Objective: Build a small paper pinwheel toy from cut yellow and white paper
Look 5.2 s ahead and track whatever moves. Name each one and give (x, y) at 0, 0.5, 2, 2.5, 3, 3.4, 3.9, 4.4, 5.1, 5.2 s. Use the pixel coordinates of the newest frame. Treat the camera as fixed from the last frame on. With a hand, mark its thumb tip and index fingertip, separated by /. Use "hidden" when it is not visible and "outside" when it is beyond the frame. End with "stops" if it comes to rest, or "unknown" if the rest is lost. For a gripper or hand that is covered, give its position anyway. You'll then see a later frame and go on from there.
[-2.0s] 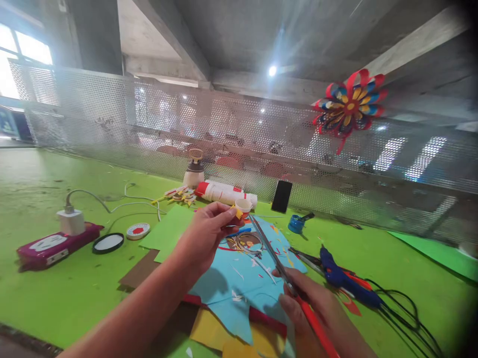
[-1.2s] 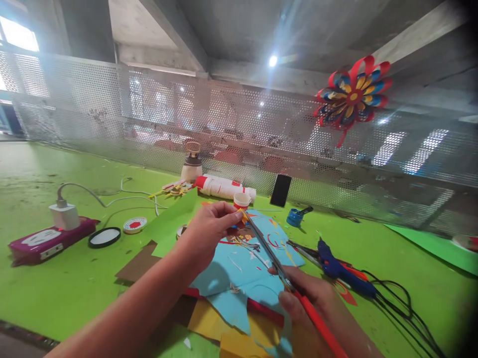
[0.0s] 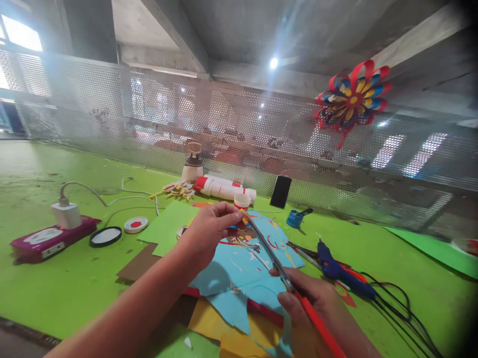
scissors with red and yellow handles: (285, 280) (285, 281) (314, 263) (305, 268) (303, 269) (337, 263) (331, 271) (325, 270) (312, 264) (300, 265)
small yellow paper strip: (245, 218) (246, 219) (270, 269) (282, 283) (290, 274) (296, 267) (293, 270) (289, 267) (276, 247) (266, 234)
left hand: (250, 213)/(241, 218) (251, 217)/(243, 221) (279, 266)/(271, 266) (285, 287)/(286, 267) (284, 292)/(286, 268) (300, 281)/(293, 285) (297, 273)/(288, 279) (295, 269)/(285, 273) (279, 249)/(273, 255) (269, 235)/(264, 240)
right hand: (276, 293)/(268, 280) (276, 290)/(265, 277) (297, 271)/(290, 253) (290, 281)/(284, 256) (286, 281)/(284, 254) (310, 266)/(316, 243) (305, 271)/(314, 246) (301, 275)/(305, 250) (294, 270)/(291, 252) (287, 273)/(281, 262)

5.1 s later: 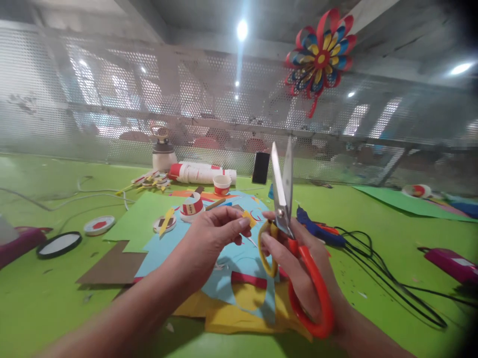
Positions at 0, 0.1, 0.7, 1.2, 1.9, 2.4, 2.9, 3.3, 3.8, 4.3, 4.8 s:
scissors with red and yellow handles: (284, 227) (273, 230) (257, 249) (258, 250) (259, 251) (260, 252) (263, 242) (289, 225) (286, 227) (277, 234) (273, 235)
small yellow paper strip: (248, 218) (236, 206) (218, 196) (219, 197) (219, 199) (219, 200) (220, 200) (253, 230) (258, 237) (255, 252) (256, 259)
left hand: (251, 219)/(246, 226) (239, 206)/(235, 213) (223, 196)/(218, 203) (223, 198)/(217, 203) (223, 198)/(217, 204) (224, 198)/(218, 204) (227, 199)/(220, 206) (256, 227)/(250, 233) (258, 241)/(261, 239) (254, 236)/(256, 246) (252, 246)/(253, 258)
right hand: (267, 236)/(265, 219) (260, 240)/(255, 232) (253, 266)/(244, 247) (255, 261)/(243, 249) (253, 261)/(245, 253) (253, 262)/(245, 254) (254, 247)/(250, 244) (270, 237)/(266, 220) (267, 243)/(263, 221) (264, 258)/(252, 228) (264, 263)/(251, 224)

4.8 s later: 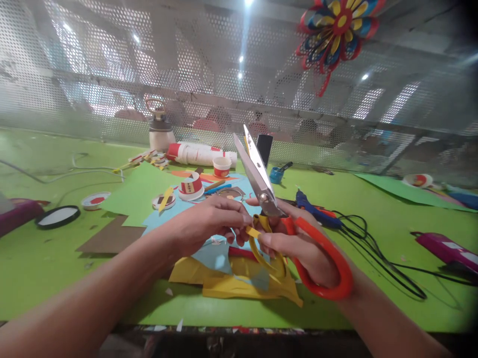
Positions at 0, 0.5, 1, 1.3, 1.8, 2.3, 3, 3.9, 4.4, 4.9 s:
scissors with red and yellow handles: (272, 211) (277, 206) (280, 201) (281, 206) (285, 204) (305, 202) (295, 210) (270, 210) (263, 214) (257, 218)
small yellow paper strip: (253, 233) (257, 227) (260, 219) (270, 222) (273, 231) (270, 210) (261, 212) (231, 180) (210, 167) (212, 168)
left hand: (250, 221)/(251, 232) (253, 219)/(257, 227) (255, 215)/(254, 224) (254, 228)/(273, 233) (259, 228)/(279, 238) (264, 216)/(261, 220) (272, 216)/(260, 225) (232, 180)/(227, 187) (214, 167)/(208, 172) (216, 168)/(208, 174)
right hand: (261, 237)/(250, 201) (264, 231)/(256, 205) (271, 214)/(258, 199) (272, 219)/(265, 226) (274, 229)/(266, 224) (280, 214)/(282, 189) (271, 222)/(274, 194) (261, 216)/(248, 213) unknown

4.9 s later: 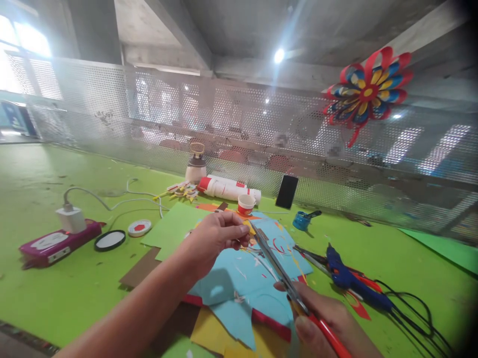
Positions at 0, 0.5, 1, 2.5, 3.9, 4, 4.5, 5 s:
right hand: (293, 317)/(271, 301) (290, 318)/(270, 298) (290, 316)/(268, 294) (287, 316)/(269, 291) (285, 310)/(266, 291) (286, 308)/(267, 289) (285, 306)/(269, 294) (284, 307)/(268, 295)

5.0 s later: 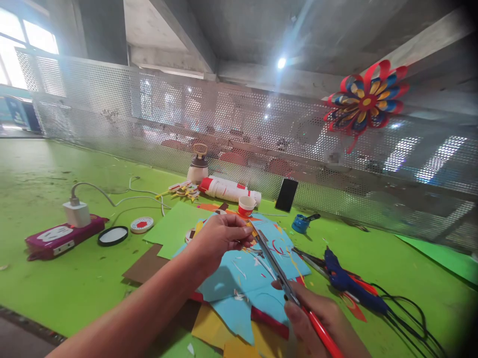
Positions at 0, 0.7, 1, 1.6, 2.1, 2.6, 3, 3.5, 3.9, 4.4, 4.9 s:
scissors with red and yellow handles: (288, 290) (294, 282) (310, 271) (327, 274) (314, 276) (314, 273) (313, 276) (296, 282) (291, 289) stops
small yellow paper strip: (252, 230) (254, 230) (266, 238) (290, 274) (288, 287) (284, 286) (288, 290) (267, 232) stops
left hand: (258, 229)/(249, 232) (260, 228)/(251, 231) (269, 239)/(262, 244) (290, 278)/(288, 282) (287, 286)/(282, 293) (279, 256)/(284, 286) (293, 291)/(286, 301) (267, 232)/(264, 242) stops
right hand: (284, 301)/(268, 291) (287, 289)/(279, 281) (297, 278)/(289, 263) (302, 283)/(299, 261) (297, 295)/(288, 267) (297, 291)/(291, 267) (296, 293)/(289, 265) (293, 288)/(278, 283) (287, 300)/(274, 292) (284, 299)/(270, 286) (282, 299)/(271, 293)

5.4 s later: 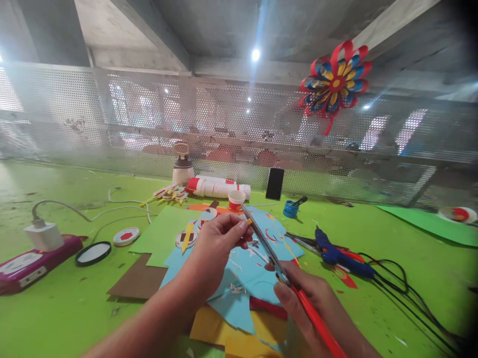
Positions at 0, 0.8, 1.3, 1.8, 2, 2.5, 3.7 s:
scissors with red and yellow handles: (282, 275) (290, 251) (306, 274) (313, 310) stops
small yellow paper strip: (249, 222) (263, 242) (268, 258) (269, 266) (268, 265) (269, 262) (269, 273)
left hand: (254, 221)/(250, 230) (266, 244)/(260, 250) (271, 260)/(265, 262) (274, 272)/(268, 277) (277, 271)/(268, 275) (278, 276)/(271, 271) (275, 279)/(270, 282)
right hand: (274, 281)/(261, 275) (283, 251)/(287, 242) (299, 265)/(302, 257) (272, 267)/(271, 271) (270, 268)/(272, 271) (273, 268)/(274, 270) (271, 278)/(275, 283)

